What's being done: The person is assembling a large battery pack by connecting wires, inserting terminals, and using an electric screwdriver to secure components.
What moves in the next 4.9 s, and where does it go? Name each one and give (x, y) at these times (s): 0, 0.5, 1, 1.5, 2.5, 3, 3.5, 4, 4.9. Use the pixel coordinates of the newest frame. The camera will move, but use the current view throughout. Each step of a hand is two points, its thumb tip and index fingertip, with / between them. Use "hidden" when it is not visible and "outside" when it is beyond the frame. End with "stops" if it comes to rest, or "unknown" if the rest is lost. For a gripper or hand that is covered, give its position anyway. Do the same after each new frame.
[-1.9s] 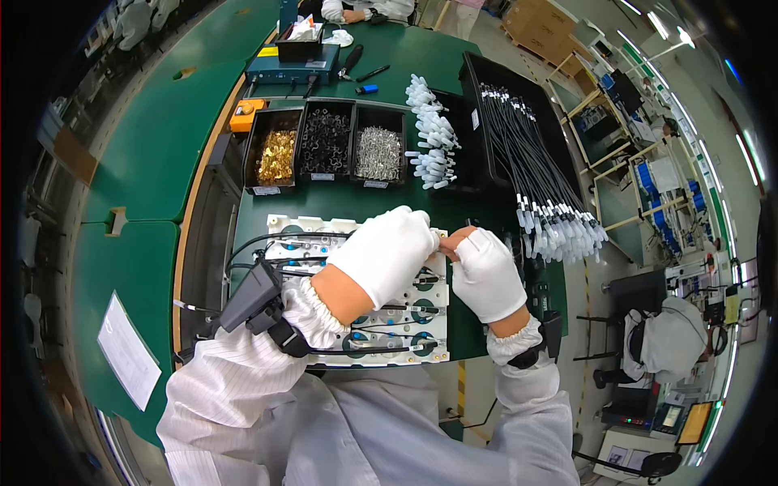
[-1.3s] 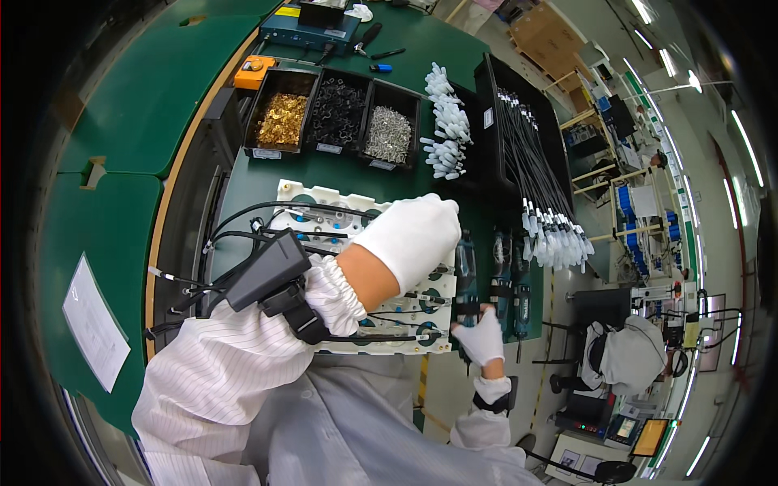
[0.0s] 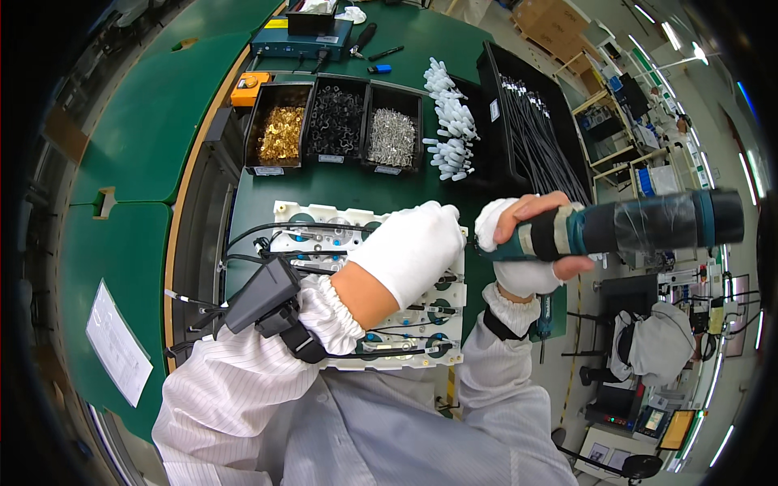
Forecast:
battery pack with blue cells and white frames: (367, 289) (367, 289) (367, 289) (367, 289) (377, 326) (377, 241) (381, 244) (372, 305) (366, 300)
teal electric screwdriver: (602, 228) (619, 261) (607, 268) (545, 252) (482, 265) stops
teal electric screwdriver with socket bit: (545, 316) (545, 316) (545, 316) (545, 316) (545, 316) (545, 316) (545, 316) (606, 352) (659, 385)
left hand: (453, 244)/(439, 236) (451, 281)/(450, 265) (449, 277)/(452, 271) (315, 253)/(315, 199) (272, 255)/(292, 233) (289, 243)/(286, 265) (295, 258)/(292, 273) (267, 280)/(263, 320) (276, 337)/(267, 308)
right hand: (591, 292)/(525, 210) (624, 314)/(546, 238) (587, 310)/(508, 243) (515, 302)/(531, 277) (441, 373)/(443, 354) (468, 281)/(467, 283) (475, 268)/(464, 262) (513, 272)/(508, 288) (625, 413)/(617, 384)

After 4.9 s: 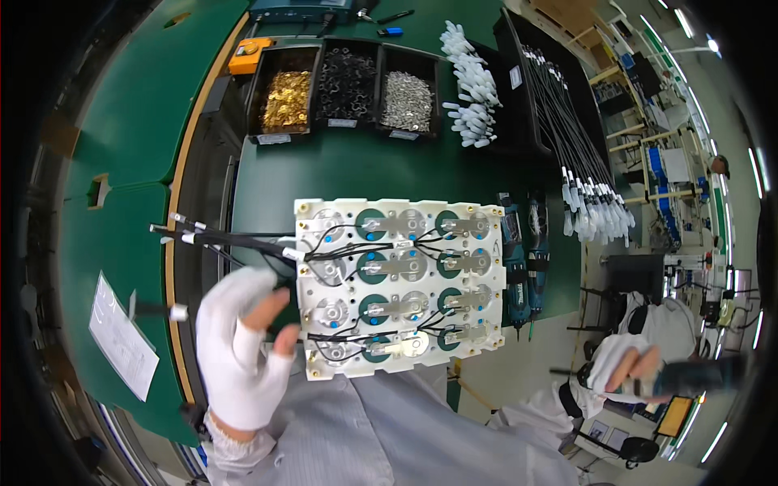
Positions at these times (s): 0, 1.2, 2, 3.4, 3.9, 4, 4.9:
teal electric screwdriver with socket bit: (675, 378) hidden (573, 361) (617, 366) (523, 449) (522, 435) (633, 394)
left hand: (292, 325)/(281, 294) (309, 247)/(291, 237) outside (411, 334)/(414, 325) (371, 426)/(367, 414) (357, 429)/(352, 415) (260, 347)/(258, 342)
right hand: (641, 403)/(637, 373) (533, 304)/(309, 196) outside/(370, 388) unknown

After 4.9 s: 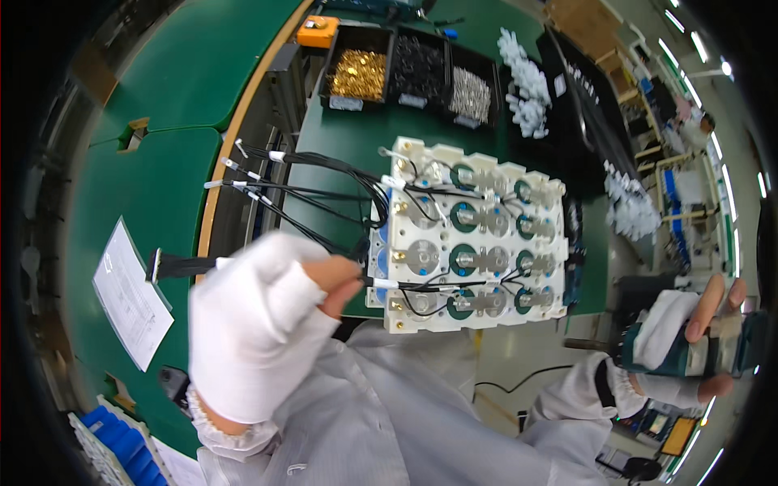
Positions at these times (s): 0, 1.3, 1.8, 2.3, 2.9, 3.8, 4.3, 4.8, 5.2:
teal electric screwdriver with socket bit: (687, 345) (560, 353) hidden hidden (587, 278) (595, 269) hidden hidden hidden
left hand: (332, 288)/(342, 271) (455, 321)/(435, 195) (468, 321)/(361, 197) (452, 319)/(331, 202) (351, 279)/(385, 252) (334, 248)/(338, 227) (380, 337)/(375, 308) (393, 311)/(381, 293) (387, 315)/(391, 298)
right hand: (718, 382)/(729, 290) (581, 333)/(576, 323) (579, 336)/(577, 326) (574, 337)/(575, 323) (592, 289)/(597, 289) (591, 286)/(596, 284) (621, 297)/(623, 289) (473, 320)/(474, 295) (480, 282)/(486, 261)

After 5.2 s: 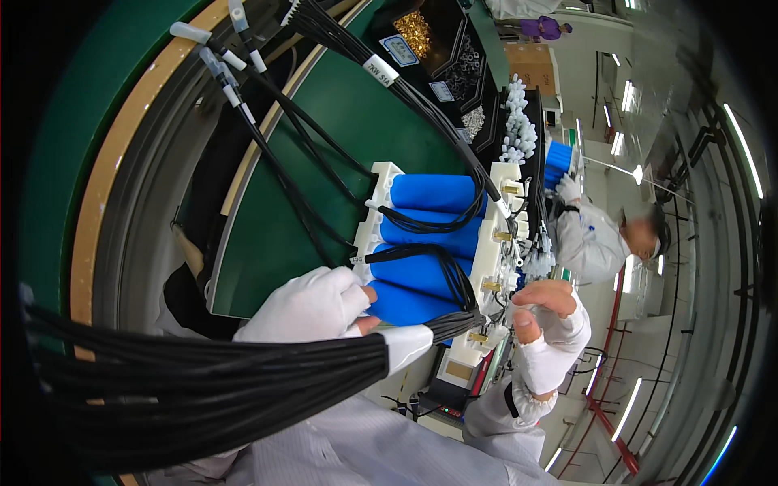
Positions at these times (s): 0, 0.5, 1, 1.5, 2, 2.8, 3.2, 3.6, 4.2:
left hand: (358, 324)/(366, 303) (371, 325)/(368, 301) (369, 328)/(354, 321) (368, 328)/(355, 320) (367, 330)/(359, 319) (490, 62)/(497, 30) (447, 71)/(431, 56) (389, 22)/(383, 23) (379, 18)/(363, 20)
right hand: (508, 311)/(524, 297) (524, 306)/(534, 296) (494, 335)/(504, 341) (496, 335)/(503, 338) (498, 333)/(505, 336) (481, 369)/(494, 359) (490, 358)/(504, 353) (446, 359)/(456, 347) (440, 353)/(439, 343)

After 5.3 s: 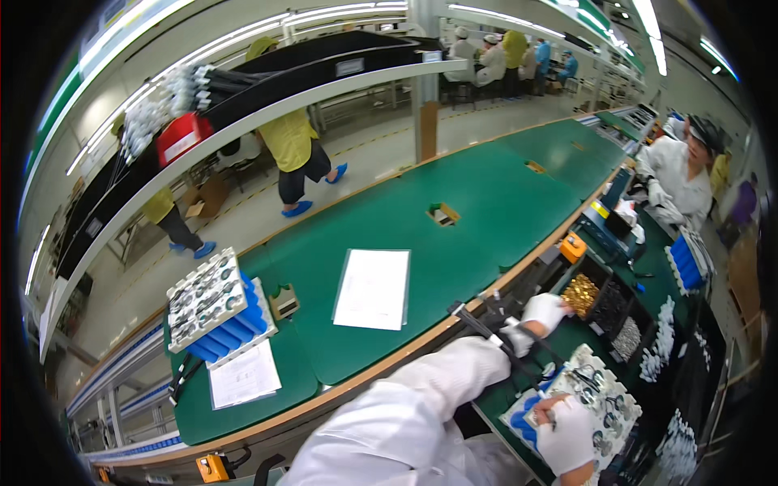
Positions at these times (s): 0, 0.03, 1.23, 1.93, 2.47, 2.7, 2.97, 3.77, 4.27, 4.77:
left hand: (570, 311)/(567, 311) (563, 315)/(559, 314) (499, 446)/(505, 439) (495, 439)/(493, 444) (504, 407)/(524, 399) (515, 406)/(520, 402) (516, 404)/(517, 400) (447, 421)/(444, 422) (456, 447)/(456, 447) (434, 426)/(433, 423)
right hand: (544, 414)/(546, 410) (541, 415)/(543, 411) (515, 445)/(526, 435) (506, 455)/(513, 438) (550, 445)/(558, 431) (545, 443)/(556, 424) (541, 438)/(551, 420) (567, 429)/(573, 422) (597, 428)/(601, 424) (605, 433)/(608, 432)

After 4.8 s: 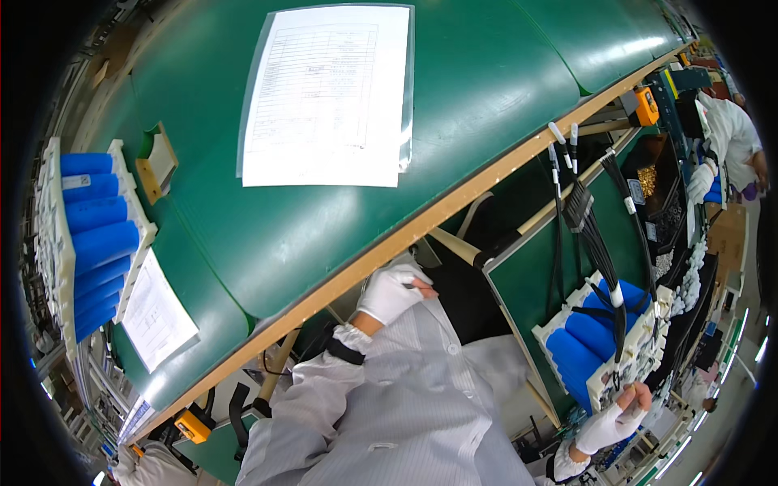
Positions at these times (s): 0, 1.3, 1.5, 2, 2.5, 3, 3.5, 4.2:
left hand: (429, 296)/(427, 289) outside (693, 243)/(693, 236) (656, 168)/(652, 160) (726, 294)/(713, 261) (481, 377)/(482, 361) (482, 330)/(468, 293) (484, 359)/(493, 353)
right hand: (633, 392)/(633, 389) (596, 390)/(609, 390) (593, 385)/(610, 383) (598, 382)/(615, 381) (617, 383)/(623, 379) (645, 390)/(643, 384) (640, 411)/(640, 404) (644, 411)/(646, 406)

